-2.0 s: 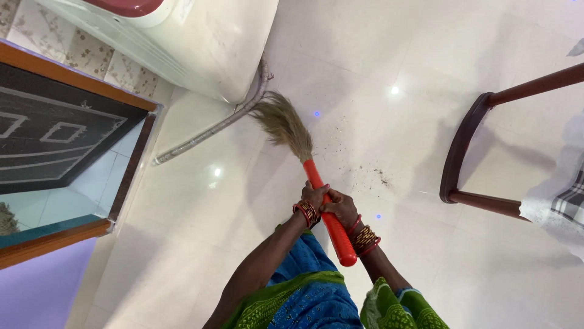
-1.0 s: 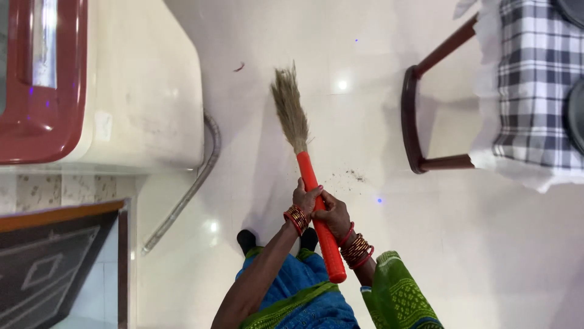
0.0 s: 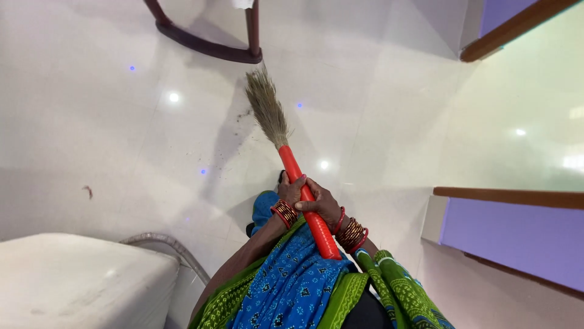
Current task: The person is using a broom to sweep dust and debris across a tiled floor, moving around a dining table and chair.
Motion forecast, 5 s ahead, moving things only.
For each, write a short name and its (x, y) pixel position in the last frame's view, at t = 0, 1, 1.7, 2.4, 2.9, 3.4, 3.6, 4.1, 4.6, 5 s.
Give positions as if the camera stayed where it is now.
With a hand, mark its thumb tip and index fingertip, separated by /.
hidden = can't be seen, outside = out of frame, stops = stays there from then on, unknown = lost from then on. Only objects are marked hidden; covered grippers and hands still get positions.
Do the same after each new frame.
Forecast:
grass broom with red handle: (290, 161) (274, 189) (217, 188) (259, 169) (308, 165) (284, 155) (263, 150) (222, 135) (217, 118) (226, 112)
left hand: (303, 176)/(296, 170) (285, 195)/(283, 197) (232, 194)/(231, 195) (276, 181)/(270, 179) (322, 179)/(315, 178) (296, 166)/(292, 168) (275, 161)/(273, 164) (234, 144)/(232, 147) (230, 129)/(228, 131) (235, 126)/(233, 126)
right hand: (297, 206)/(298, 176) (274, 223)/(271, 207) (233, 223)/(223, 205) (273, 217)/(268, 186) (314, 207)/(315, 180) (293, 188)/(287, 170) (275, 183)/(268, 169) (239, 160)/(231, 149) (242, 152)/(235, 138) (233, 132)/(235, 130)

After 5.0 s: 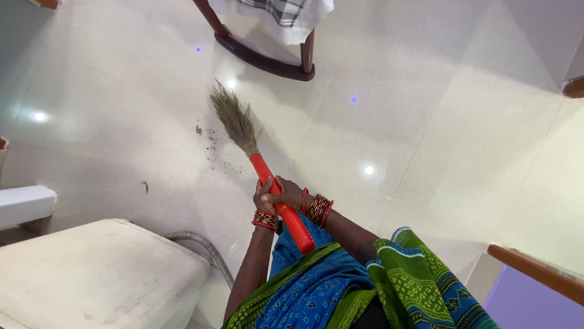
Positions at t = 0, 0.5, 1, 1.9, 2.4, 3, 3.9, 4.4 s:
grass broom with red handle: (261, 166) (258, 177) (258, 186) (288, 192) (355, 164) (359, 103) (283, 153) (244, 162)
left hand: (269, 178)/(268, 174) (266, 182)/(270, 182) (271, 192)/(270, 185) (308, 202)/(299, 198) (376, 182)/(363, 175) (380, 111)/(368, 112) (299, 163)/(295, 165) (263, 172)/(257, 172)
right hand: (262, 199)/(267, 186) (265, 214)/(262, 195) (259, 227)/(255, 205) (296, 230)/(292, 214) (361, 204)/(358, 190) (372, 136)/(367, 124) (292, 184)/(284, 171) (259, 197)/(250, 181)

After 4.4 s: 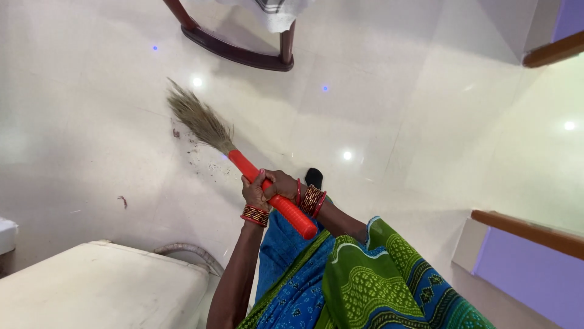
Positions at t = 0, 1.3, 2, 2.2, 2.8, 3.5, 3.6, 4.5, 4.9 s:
grass broom with red handle: (242, 163) (273, 204) (262, 194) (275, 193) (287, 201) (261, 199) (271, 192) (254, 159) (226, 126)
left hand: (263, 171)/(255, 171) (279, 211)/(283, 214) (268, 202)/(267, 198) (281, 200)/(279, 196) (290, 200)/(294, 205) (277, 201)/(282, 201) (286, 197)/(279, 195) (271, 162)/(269, 161) (241, 129)/(240, 134)
right hand: (265, 197)/(252, 182) (270, 237)/(268, 228) (266, 240)/(261, 218) (276, 239)/(273, 216) (277, 228)/(278, 220) (264, 228)/(262, 218) (280, 228)/(275, 218) (261, 183)/(259, 176) (233, 148)/(229, 142)

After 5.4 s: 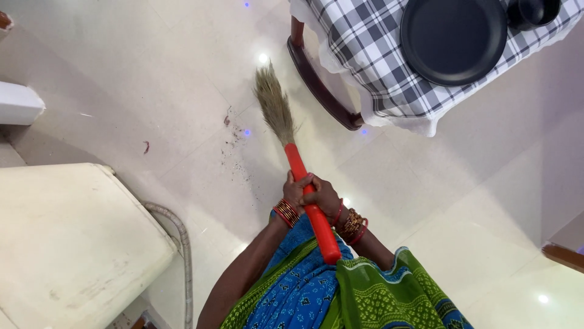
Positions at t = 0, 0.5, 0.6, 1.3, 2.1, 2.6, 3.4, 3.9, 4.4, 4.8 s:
grass broom with red handle: (296, 161) (336, 176) (327, 172) (291, 152) (285, 207) (294, 228) (334, 236) (340, 206) (325, 165) (319, 149)
left hand: (310, 174)/(303, 170) (349, 185)/(342, 185) (341, 179)/(334, 179) (309, 158)/(300, 154) (305, 196)/(292, 194) (314, 214)/(303, 212) (344, 217)/(341, 223) (343, 190)/(345, 194) (334, 149)/(333, 153) (332, 133)/(326, 140)
right hand: (302, 200)/(298, 184) (340, 207)/(335, 195) (333, 200)/(328, 190) (308, 187)/(300, 174) (318, 234)/(307, 223) (334, 253)/(315, 238) (375, 233)/(359, 236) (367, 204)/(358, 207) (352, 165)/(345, 164) (349, 150)/(342, 148)

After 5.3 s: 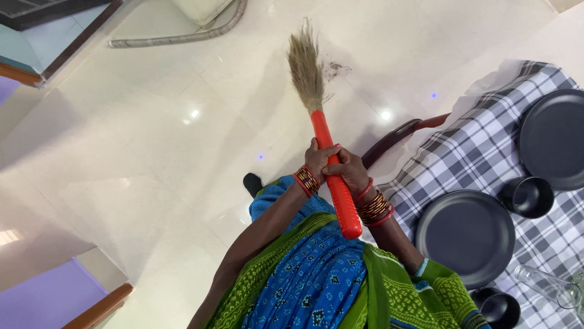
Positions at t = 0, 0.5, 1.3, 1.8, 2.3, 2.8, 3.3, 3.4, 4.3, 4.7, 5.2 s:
grass broom with red handle: (321, 128) (278, 168) (338, 150) (346, 112) (312, 102) (270, 127) (261, 144) (264, 142) (301, 83) (307, 57) (270, 67)
left hand: (337, 145)/(326, 140) (295, 173)/(287, 174) (353, 160)/(345, 161) (363, 129)/(350, 127) (332, 118)/(320, 114) (291, 136)/(280, 136) (279, 150)/(277, 154) (281, 147)/(275, 152) (320, 93)/(309, 98) (326, 72)/(316, 74) (295, 71)/(283, 78)
right hand: (326, 169)/(324, 154) (293, 196)/(284, 183) (340, 173)/(339, 168) (350, 140)/(348, 132) (322, 139)/(319, 127) (289, 158)/(282, 148) (277, 164)/(272, 158) (279, 161)/(274, 157) (312, 105)/(309, 100) (314, 85)/(312, 78) (292, 88)/(284, 82)

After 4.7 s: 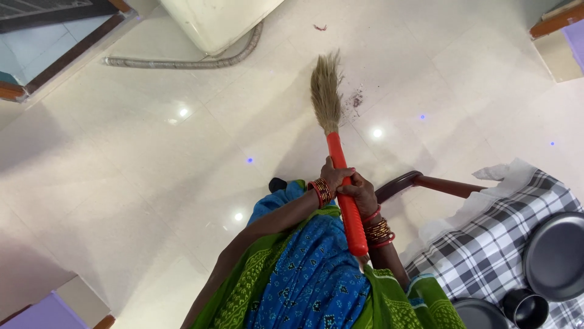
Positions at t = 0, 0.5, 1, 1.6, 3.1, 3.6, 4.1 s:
grass broom with red handle: (336, 150) (296, 152) (309, 127) (353, 81) outside outside (371, 14)
left hand: (353, 167)/(340, 159) (320, 159)/(306, 159) (328, 135)/(315, 135) (368, 98)/(353, 98) (370, 20)/(358, 24) (383, 5)/(374, 4) (364, 41)/(359, 36)
right hand: (343, 188)/(339, 175) (318, 182)/(310, 170) (325, 151)/(317, 142) (359, 109)/(356, 104) (361, 19)/(359, 14) outside (349, 28)/(359, 23)

